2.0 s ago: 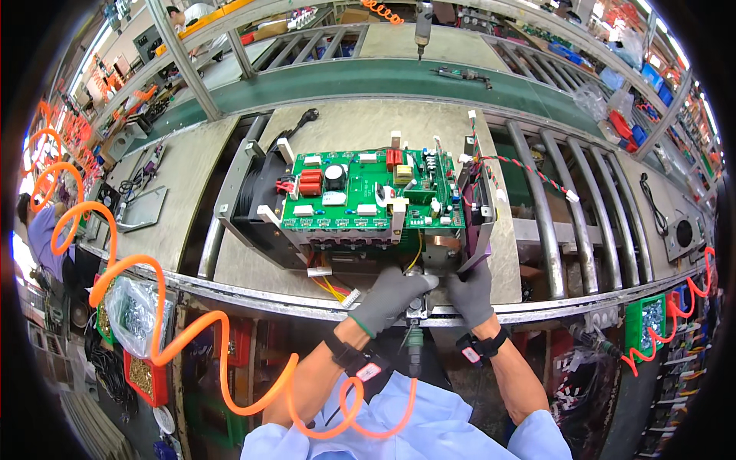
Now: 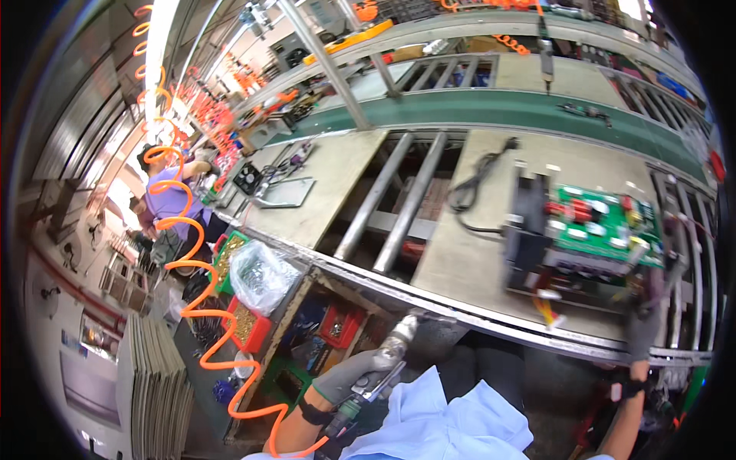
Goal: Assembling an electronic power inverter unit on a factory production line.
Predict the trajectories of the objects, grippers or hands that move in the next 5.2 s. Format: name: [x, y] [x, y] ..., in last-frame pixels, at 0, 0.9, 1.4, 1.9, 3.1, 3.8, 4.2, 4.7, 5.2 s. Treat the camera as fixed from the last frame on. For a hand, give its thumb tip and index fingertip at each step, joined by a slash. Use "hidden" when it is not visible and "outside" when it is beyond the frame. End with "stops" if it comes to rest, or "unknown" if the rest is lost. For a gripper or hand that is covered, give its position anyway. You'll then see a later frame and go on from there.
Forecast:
beige pallet board: [541, 228] [680, 253] stops
pneumatic driver with orange coiled hose: [377, 370] [311, 268] hidden hidden [310, 271] stops
beige pallet board: [308, 186] [308, 186] [308, 186] [308, 186] [342, 189] [441, 208] [485, 212] [498, 216] [498, 216]
L-shaped metal chassis with fan: [271, 190] [271, 190] [271, 190] [271, 190] [271, 190] [271, 190] [448, 216] [478, 240] [490, 247]
left hand: [394, 362]/[400, 372] [318, 268]/[322, 271] [330, 230]/[323, 232] [342, 217]/[318, 218] [409, 236]/[384, 236] [512, 285]/[504, 275] [414, 231]/[375, 226] [423, 258]/[419, 239] [433, 243]/[445, 227]
right hand: [634, 307]/[647, 291] [605, 327]/[617, 309] [589, 327]/[604, 311] [585, 330]/[599, 314] [597, 331]/[605, 312] [542, 288]/[544, 278] [512, 284]/[516, 263] [535, 296]/[541, 288] [559, 282]/[573, 273]

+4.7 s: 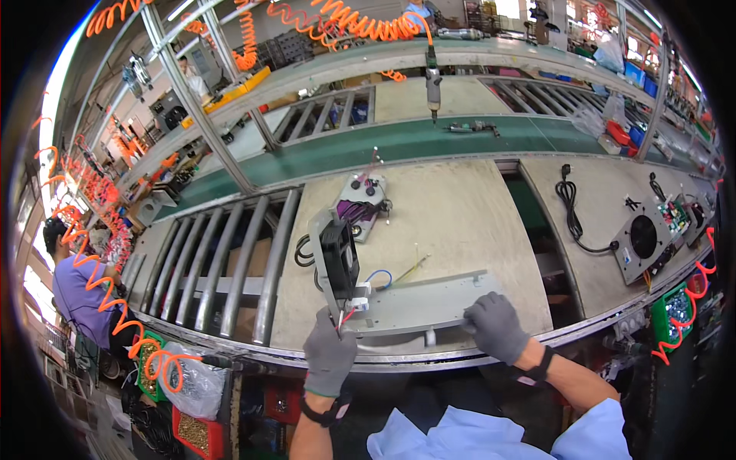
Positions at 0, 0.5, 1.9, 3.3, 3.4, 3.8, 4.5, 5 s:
L-shaped metal chassis with fan: [397, 301] [413, 310] [387, 322] [410, 297] stops
silver pneumatic screwdriver with red coiled hose: hidden hidden hidden hidden hidden [621, 349] [626, 336] [572, 382]
left hand: [344, 327]/[333, 310] [350, 312]/[357, 293] outside/[204, 459] [190, 437]/[189, 433] [203, 437]/[205, 435] [433, 352]/[436, 345] [434, 334]/[434, 329] [435, 330]/[431, 327]
right hand: [465, 325]/[469, 316] [488, 310]/[498, 298] [369, 326]/[342, 285] [471, 280]/[460, 257] [469, 284]/[458, 264] [513, 305]/[514, 277] [617, 350]/[626, 343] [585, 408]/[592, 394]

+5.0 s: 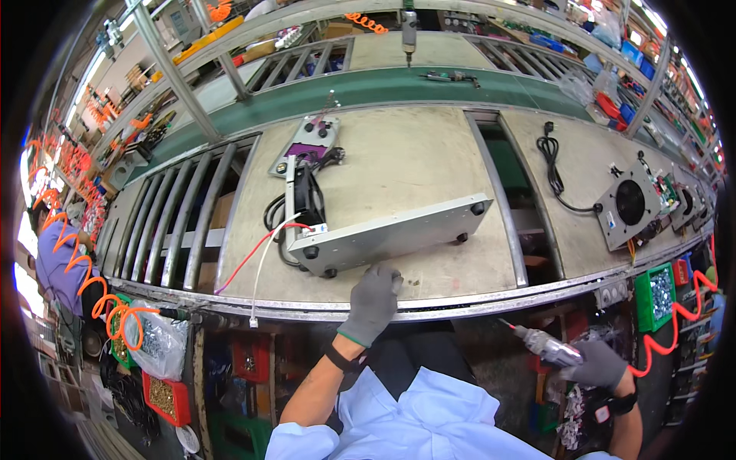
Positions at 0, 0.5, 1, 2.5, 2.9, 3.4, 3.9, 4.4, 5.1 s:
silver pneumatic screwdriver with red coiled hose: [550, 347] [468, 312] [456, 321] [361, 362] [385, 354] [404, 352] [473, 324] [469, 314] [458, 295]
left hand: [397, 278]/[393, 274] [174, 388]/[177, 388] [252, 361]/[257, 356] [171, 356]/[168, 346] [157, 351]/[156, 348] [177, 365]/[179, 362] [397, 278]/[398, 272] [378, 252]/[379, 241] [414, 197]/[413, 200]
right hand: [563, 379]/[570, 364] [490, 334]/[493, 324] [475, 349]/[474, 332] [397, 389]/[392, 361] [415, 382]/[410, 354] [420, 384]/[424, 354] [464, 362]/[478, 338] [451, 353]/[462, 332] [438, 339]/[451, 325]

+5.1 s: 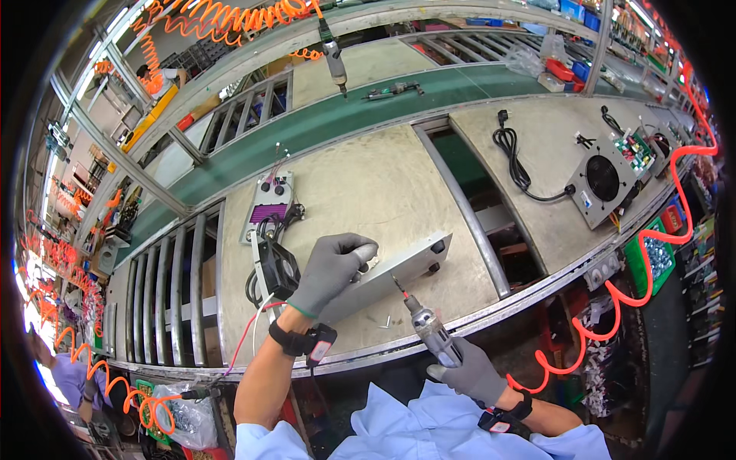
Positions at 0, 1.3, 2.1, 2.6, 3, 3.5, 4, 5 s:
L-shaped metal chassis with fan: [354, 287] [359, 292] [358, 289] [358, 289] [358, 289] [358, 289] [358, 289] [366, 308]
silver pneumatic screwdriver with red coiled hose: [434, 335] [428, 336] [456, 357] [448, 376] [442, 384] [442, 353] [436, 339] [433, 348]
left hand: [372, 249]/[374, 249] [392, 261]/[390, 266] [409, 312]/[408, 311] [400, 330]/[405, 336] [388, 343]/[392, 350] [375, 327]/[378, 319] [348, 313]/[353, 304] [399, 284]/[398, 289]
right hand: [430, 370]/[441, 352] [423, 369]/[433, 362] [452, 389]/[462, 372] [451, 408]/[460, 384] [449, 416]/[452, 396] [443, 383]/[450, 372] [435, 368]/[441, 360] [430, 374]/[437, 358]

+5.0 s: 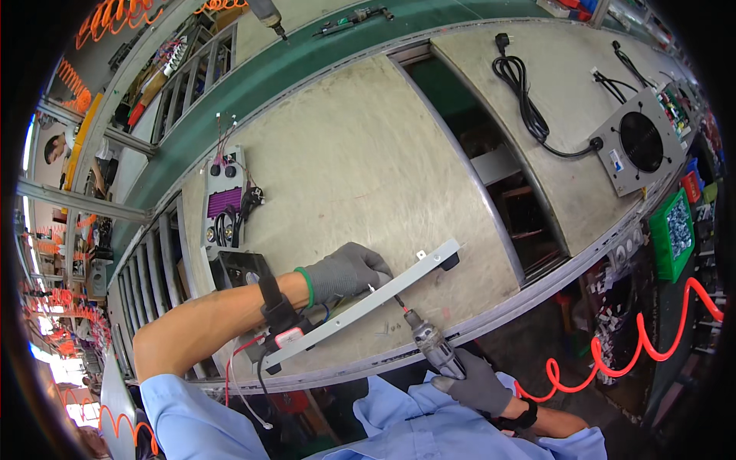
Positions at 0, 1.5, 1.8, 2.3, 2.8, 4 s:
L-shaped metal chassis with fan: [351, 313] [336, 299] stops
silver pneumatic screwdriver with red coiled hose: [435, 347] [445, 336] [450, 345] [437, 386] [438, 390] [399, 378]
left hand: [388, 279]/[387, 281] [389, 353]/[387, 339] [399, 319]/[398, 310] [374, 345]/[380, 345] [377, 353]/[386, 348] [376, 323]/[378, 311]
right hand: [432, 382]/[440, 354] [443, 373]/[450, 359] [448, 380]/[455, 361] [439, 422]/[446, 391] [441, 426]/[445, 393] [403, 415]/[414, 392]

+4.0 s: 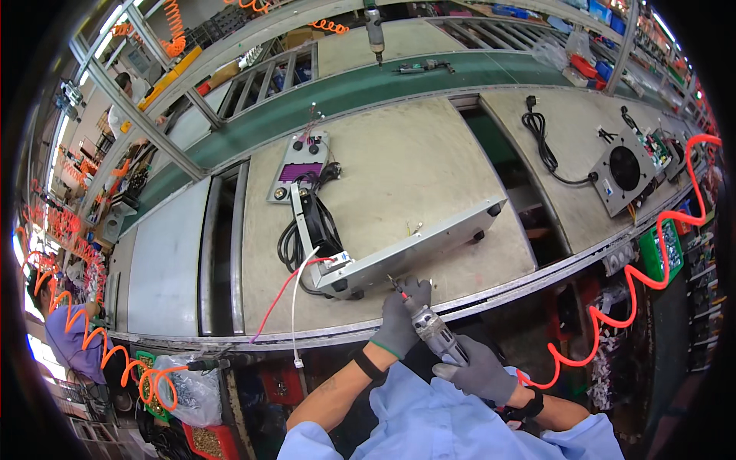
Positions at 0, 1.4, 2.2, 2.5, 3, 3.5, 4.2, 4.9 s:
silver pneumatic screwdriver with red coiled hose: [435, 333] [413, 332] [460, 336] [483, 335] [463, 347] [466, 353] [473, 325] [421, 333]
left hand: [411, 299]/[415, 288] [378, 252]/[373, 257] [417, 284]/[417, 268] [433, 287]/[433, 280] [418, 296]/[422, 300] [422, 306]/[422, 312] [427, 289]/[421, 284] [375, 233]/[373, 237]
right hand: [436, 370]/[445, 353] [411, 365]/[417, 363] [456, 365]/[462, 355] [480, 365]/[484, 353] [462, 381]/[468, 359] [471, 386]/[475, 361] [469, 356]/[474, 345] [420, 361]/[424, 351]

